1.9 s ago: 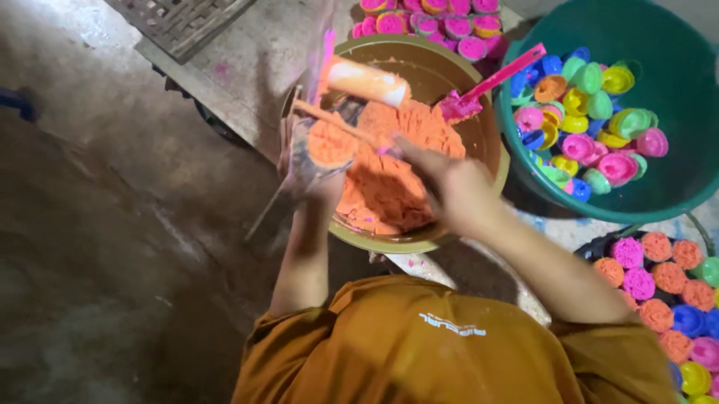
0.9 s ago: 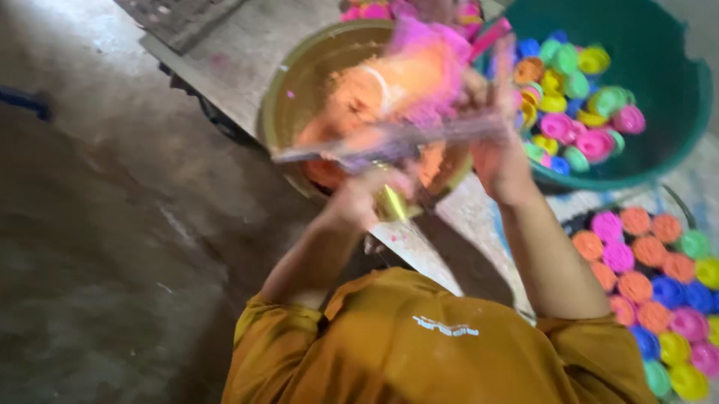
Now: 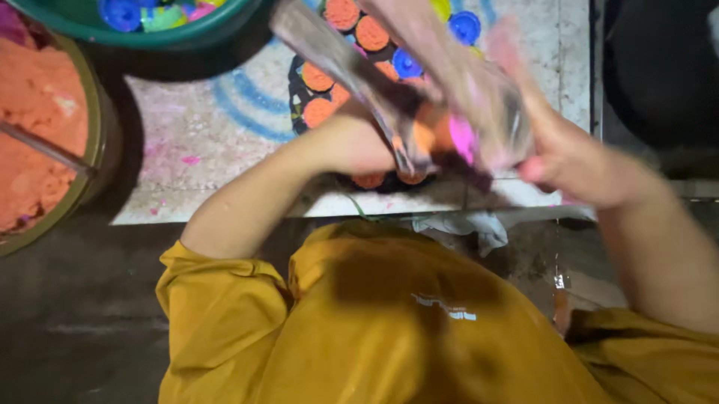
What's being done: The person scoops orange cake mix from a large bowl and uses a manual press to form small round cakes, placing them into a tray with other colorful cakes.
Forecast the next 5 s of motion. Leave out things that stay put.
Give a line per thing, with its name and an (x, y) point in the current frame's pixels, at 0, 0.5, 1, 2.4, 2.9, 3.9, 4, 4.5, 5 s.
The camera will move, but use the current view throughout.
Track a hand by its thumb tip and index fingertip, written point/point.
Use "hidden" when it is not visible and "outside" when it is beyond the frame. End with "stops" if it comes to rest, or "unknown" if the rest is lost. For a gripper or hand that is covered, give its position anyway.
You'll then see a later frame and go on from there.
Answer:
wooden hand press: (433, 118) (454, 87) (440, 67) (504, 75) (487, 101) (477, 83) (469, 82) (480, 81) (497, 71)
left hand: (441, 156)/(444, 127) (383, 18)/outside (373, 8)/(389, 6) (418, 115)/(409, 72) (420, 17)/(442, 26) (418, 22)/(426, 31) (415, 18)/(423, 28) (423, 13)/(430, 23) (438, 78)/(447, 83)
right hand: (527, 172)/(478, 103) (511, 125)/(484, 155) (478, 98)/(470, 135) (538, 121)/(501, 130) (529, 122)/(517, 167) (511, 104)/(516, 133) (507, 103)/(510, 133) (514, 100)/(520, 130) (546, 102)/(529, 132)

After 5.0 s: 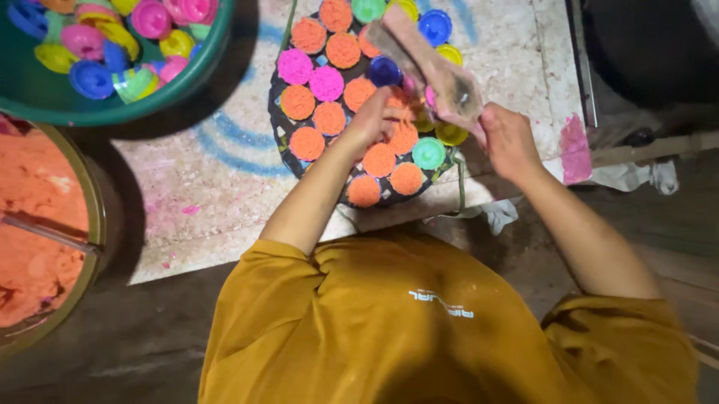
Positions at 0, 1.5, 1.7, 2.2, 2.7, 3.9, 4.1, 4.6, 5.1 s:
wooden hand press: (438, 84) (547, 141) (547, 139) (362, 298) outside outside outside outside outside
long metal knife: (45, 233) (45, 233) (45, 233) (45, 233) (45, 233) hidden hidden outside outside
left hand: (387, 93)/(402, 92) (401, 140)/(413, 118) (410, 135)/(412, 116) (384, 322)/(388, 285) outside outside outside outside outside
right hand: (490, 112)/(485, 138) (558, 185)/(519, 189) (558, 188)/(516, 189) (430, 317)/(429, 256) outside outside outside outside outside

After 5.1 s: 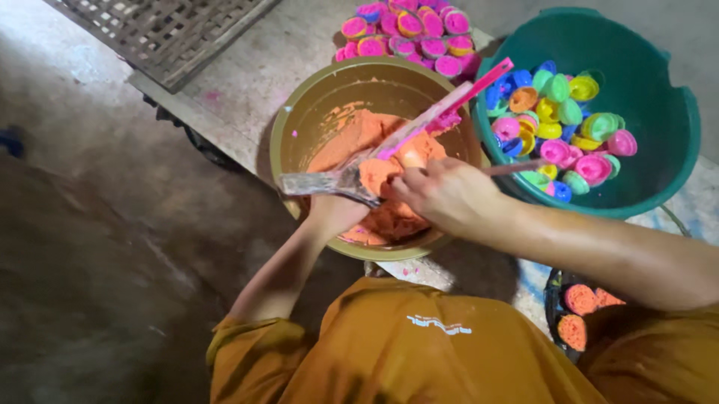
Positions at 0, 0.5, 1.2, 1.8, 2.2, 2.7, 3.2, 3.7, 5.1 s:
wooden hand press: (371, 166) (379, 164) (340, 142) (312, 125) (319, 107) (314, 72) (586, 269) outside outside
long metal knife: (494, 171) (495, 171) (462, 177) (457, 166) (379, 178) (393, 177) (381, 156) stops
left hand: (383, 177)/(374, 147) (389, 189)/(386, 159) (349, 156)/(337, 120) (335, 137)/(318, 107) (347, 131)/(327, 104) (329, 101)/(288, 67) (521, 291)/(535, 266) outside (497, 297)/(503, 283)
right hand: (424, 191)/(417, 178) (431, 196)/(423, 183) (482, 187)/(476, 179) (460, 179)/(450, 159) (395, 186)/(386, 163) (412, 188)/(402, 167) outside outside outside

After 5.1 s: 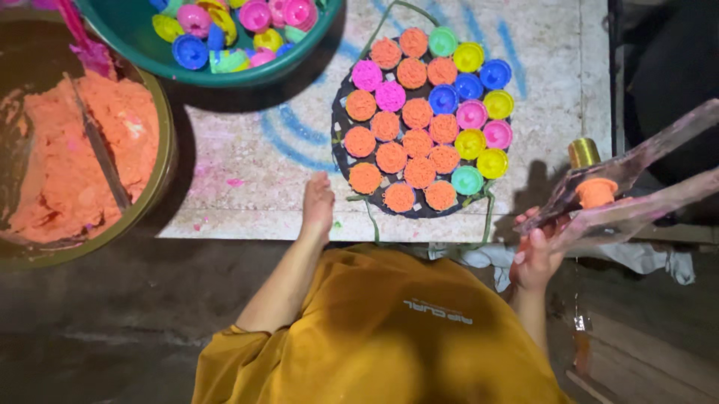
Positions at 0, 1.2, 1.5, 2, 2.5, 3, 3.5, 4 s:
wooden hand press: (601, 202) (514, 171) (426, 173) (401, 162) (394, 160) (397, 156) (406, 145) (439, 148)
left hand: (332, 190)/(330, 173) (426, 39)/(437, 27) (351, 100)/(396, 73) (328, 108)/(338, 107) (324, 99)/(336, 103) (328, 92)/(343, 96) (333, 82)/(351, 87) (371, 164)/(381, 148)
right hand: (536, 231)/(566, 203) (516, 237)/(492, 208) (483, 191)/(445, 218) (442, 175)/(445, 216) (430, 176)/(434, 210) (432, 171)/(431, 204) (437, 166)/(447, 194) (472, 183)/(449, 189)

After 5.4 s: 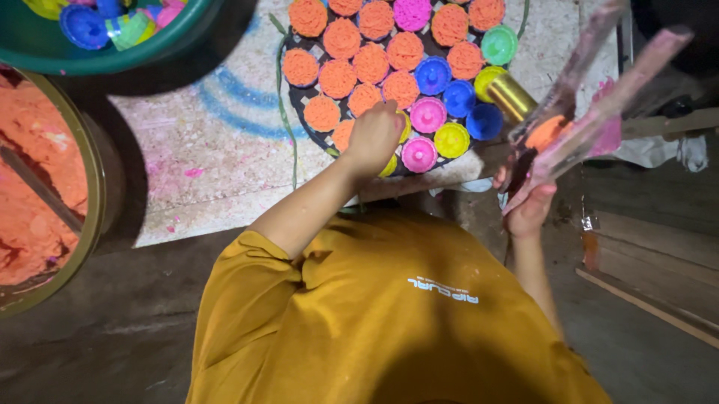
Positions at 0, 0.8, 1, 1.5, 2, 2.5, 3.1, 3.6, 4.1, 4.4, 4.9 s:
wooden hand press: (550, 132) (408, 95) (409, 91) (415, 85) (412, 78) (419, 65) (450, 28) (277, 349) outside outside outside
long metal knife: (36, 185) (36, 185) (36, 185) (36, 185) (36, 185) (36, 185) (36, 185) (36, 185) (36, 185) (36, 185) (120, 200)
left hand: (397, 126)/(393, 128) (302, 35)/(331, 52) (311, 34)/(332, 51) (322, 27)/(340, 42) (321, 19)/(340, 33) (323, 6)/(356, 13) (353, 149)/(362, 97) (275, 335)/(309, 286) outside (16, 390)/outside outside
right hand: (555, 190)/(513, 156) (450, 104)/(470, 143) (447, 102)/(466, 128) (453, 95)/(469, 119) (454, 86)/(468, 111) (467, 80)/(478, 106) (485, 76)/(479, 89) (329, 309)/(316, 265) outside outside (44, 227)/(21, 212)

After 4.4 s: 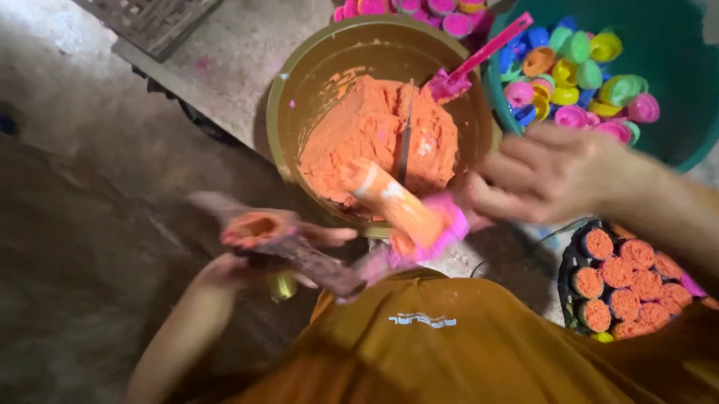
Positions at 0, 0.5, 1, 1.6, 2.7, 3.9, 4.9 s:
wooden hand press: (337, 249) (268, 125) (275, 129) (272, 115) (319, 117) (322, 122) (311, 65)
long metal knife: (406, 137) (434, 187) (421, 172) (401, 148) (439, 126) (425, 122) (408, 101)
left hand: (338, 216)/(343, 203) (298, 157)/(292, 153) (300, 152)/(287, 142) (297, 131)/(276, 115) (345, 141)/(345, 124) (332, 136)/(299, 85) (317, 86)/(260, 48)
right hand: (467, 221)/(484, 186) (412, 163)/(409, 146) (379, 116)/(379, 112) (417, 148)/(397, 143) (482, 147)/(465, 128) (491, 139)/(463, 117) (414, 135)/(402, 114)

